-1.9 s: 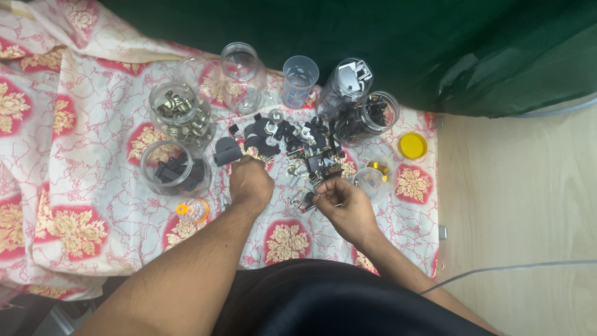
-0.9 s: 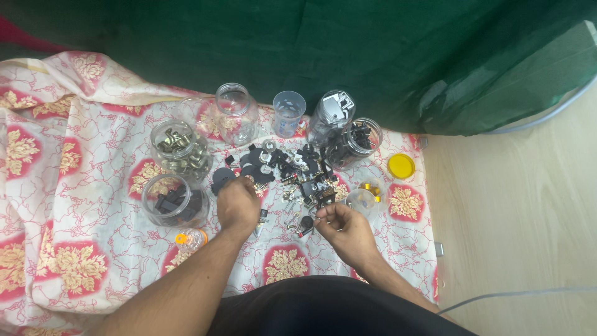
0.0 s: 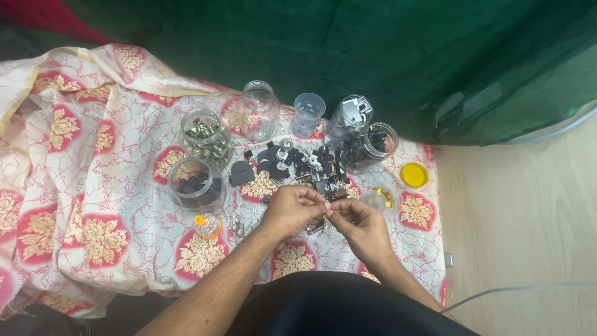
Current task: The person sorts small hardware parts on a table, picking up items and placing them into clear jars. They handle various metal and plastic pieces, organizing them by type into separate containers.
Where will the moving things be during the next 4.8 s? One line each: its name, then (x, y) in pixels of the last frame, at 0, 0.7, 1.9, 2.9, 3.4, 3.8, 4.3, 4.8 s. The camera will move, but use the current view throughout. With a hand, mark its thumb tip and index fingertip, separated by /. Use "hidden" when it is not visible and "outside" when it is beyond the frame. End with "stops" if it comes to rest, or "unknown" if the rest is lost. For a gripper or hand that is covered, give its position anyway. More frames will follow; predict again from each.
small silver screw: (327, 208) (347, 204) hidden hidden hidden hidden hidden hidden
left hand: (327, 207)/(323, 205) (303, 210)/(303, 208) (294, 216)/(293, 215) (281, 241)/(272, 253) (271, 220)/(273, 217) (265, 230)/(262, 220) (252, 233)/(247, 220) (252, 235)/(240, 217)
right hand: (330, 214)/(328, 210) (349, 206)/(351, 201) (380, 217)/(385, 213) (340, 228)/(340, 226) (325, 248)/(326, 245) (309, 253)/(312, 244) (310, 235)/(307, 225) (309, 236)/(307, 228)

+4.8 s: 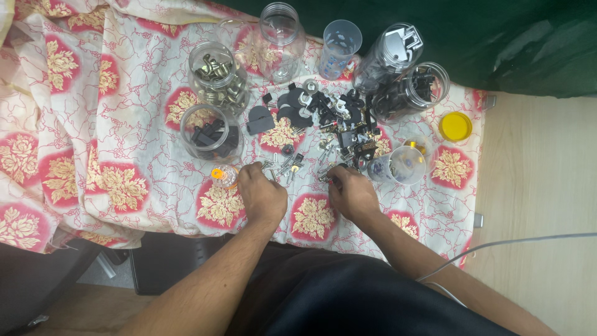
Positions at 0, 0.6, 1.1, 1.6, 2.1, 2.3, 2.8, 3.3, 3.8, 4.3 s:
small silver screw: hidden hidden hidden hidden hidden hidden hidden (349, 150) (369, 147) (386, 144)
left hand: (270, 182)/(257, 162) (286, 177)/(289, 169) (295, 179)/(299, 173) (296, 178)/(300, 173) (296, 179)/(301, 173) (293, 181)/(297, 175) (298, 181)/(299, 172) (342, 154)/(342, 150) (360, 145)/(367, 150) (354, 158)/(351, 156)
right hand: (332, 186)/(330, 177) (328, 184)/(329, 178) (329, 190)/(329, 181) (323, 184)/(327, 180) (325, 185)/(326, 178) (325, 185)/(327, 182) (328, 173)/(329, 160) (358, 152)/(358, 140) (382, 149)/(382, 138) (392, 154)/(392, 142)

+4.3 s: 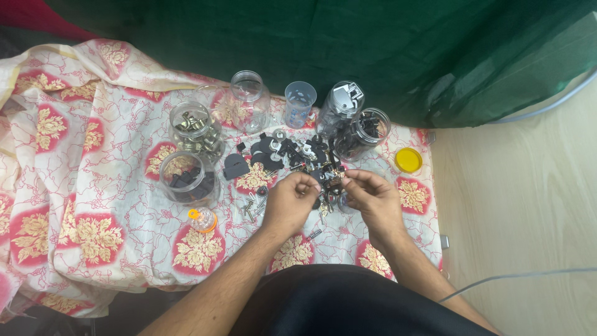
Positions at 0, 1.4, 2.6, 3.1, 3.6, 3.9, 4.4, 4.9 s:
small silver screw: hidden hidden (311, 170) (336, 179) (365, 185) hidden hidden hidden
left hand: (317, 190)/(316, 189) (259, 211)/(265, 199) (305, 173)/(305, 170) (312, 185)/(313, 182) (271, 198)/(272, 191) (255, 209)/(244, 197) (248, 205)/(248, 190) (254, 205)/(245, 203)
right hand: (348, 183)/(347, 174) (319, 203)/(317, 201) (322, 184)/(320, 174) (342, 185)/(341, 180) (368, 187)/(366, 184) (343, 198)/(341, 195) (319, 206)/(316, 205) (318, 207)/(316, 205)

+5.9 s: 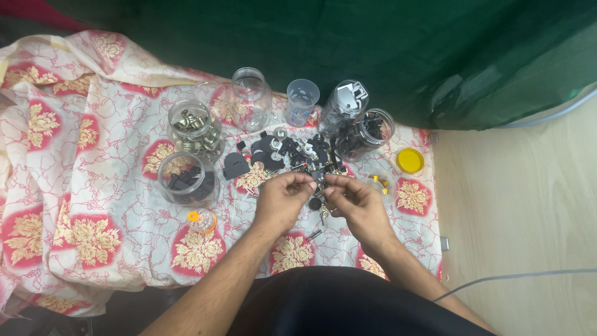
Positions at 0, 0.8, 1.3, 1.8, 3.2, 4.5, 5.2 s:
small silver screw: (315, 183) (340, 193) (379, 192) hidden hidden hidden hidden
left hand: (314, 186)/(313, 184) (336, 201)/(337, 196) (307, 200)/(312, 197) (276, 215)/(275, 204) (252, 205)/(250, 206) (314, 187)/(322, 188) (316, 193)/(322, 214)
right hand: (329, 193)/(326, 178) (341, 203)/(340, 189) (374, 196)/(378, 187) (350, 210)/(353, 202) (321, 228)/(321, 221) (325, 197)/(323, 192) (324, 209)/(322, 199)

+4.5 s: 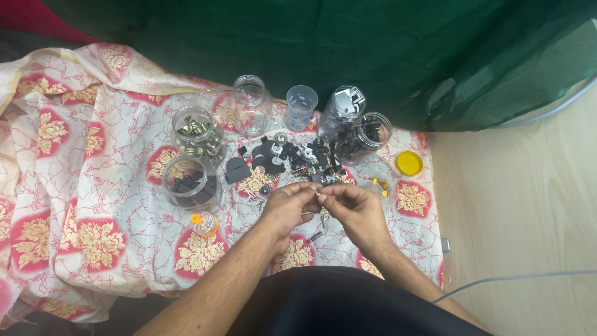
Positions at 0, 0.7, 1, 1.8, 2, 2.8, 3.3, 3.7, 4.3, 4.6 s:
small silver screw: (317, 193) (321, 201) (333, 199) hidden hidden hidden hidden hidden hidden hidden
left hand: (313, 188)/(321, 190) (315, 194)/(321, 215) (307, 195)/(314, 216) (289, 215)/(290, 221) (289, 230)/(286, 243) (277, 200)/(280, 200) (259, 214)/(262, 204) (239, 210)/(238, 201) (253, 202)/(256, 199) (260, 216)/(263, 216)
right hand: (323, 198)/(321, 193) (323, 210)/(321, 200) (333, 204)/(333, 195) (334, 211)/(334, 206) (320, 219)/(320, 213) (315, 227)/(315, 220) (296, 231)/(303, 214) (302, 225)/(303, 222) (304, 234)/(312, 236) (293, 225)/(296, 217)

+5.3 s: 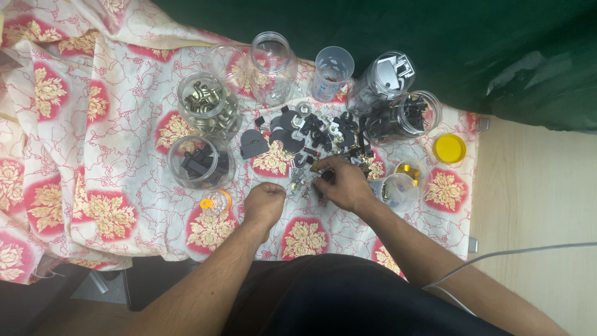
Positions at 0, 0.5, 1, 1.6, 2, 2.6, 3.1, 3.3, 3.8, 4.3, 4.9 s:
small metal fastener: hidden hidden hidden hidden (327, 176) (336, 189) (341, 195) (345, 195) (344, 200) (402, 186) hidden
left hand: (281, 196)/(284, 193) (282, 196)/(284, 194) (283, 199)/(285, 196) (289, 193)/(290, 190) (320, 193)/(320, 185) (334, 194)/(333, 190) (334, 193)/(340, 203) (340, 196)/(346, 206) (346, 211)/(342, 207) (317, 200)/(317, 197) (313, 200)/(313, 197)
right hand: (317, 182)/(319, 167) (327, 167)/(329, 165) (323, 178)/(321, 167) (331, 178)/(329, 169) (335, 184)/(330, 176) (342, 194)/(341, 186) (351, 204)/(346, 191) (354, 203)/(352, 193) (351, 207)/(348, 198) (403, 188)/(406, 180) (389, 187)/(389, 181)

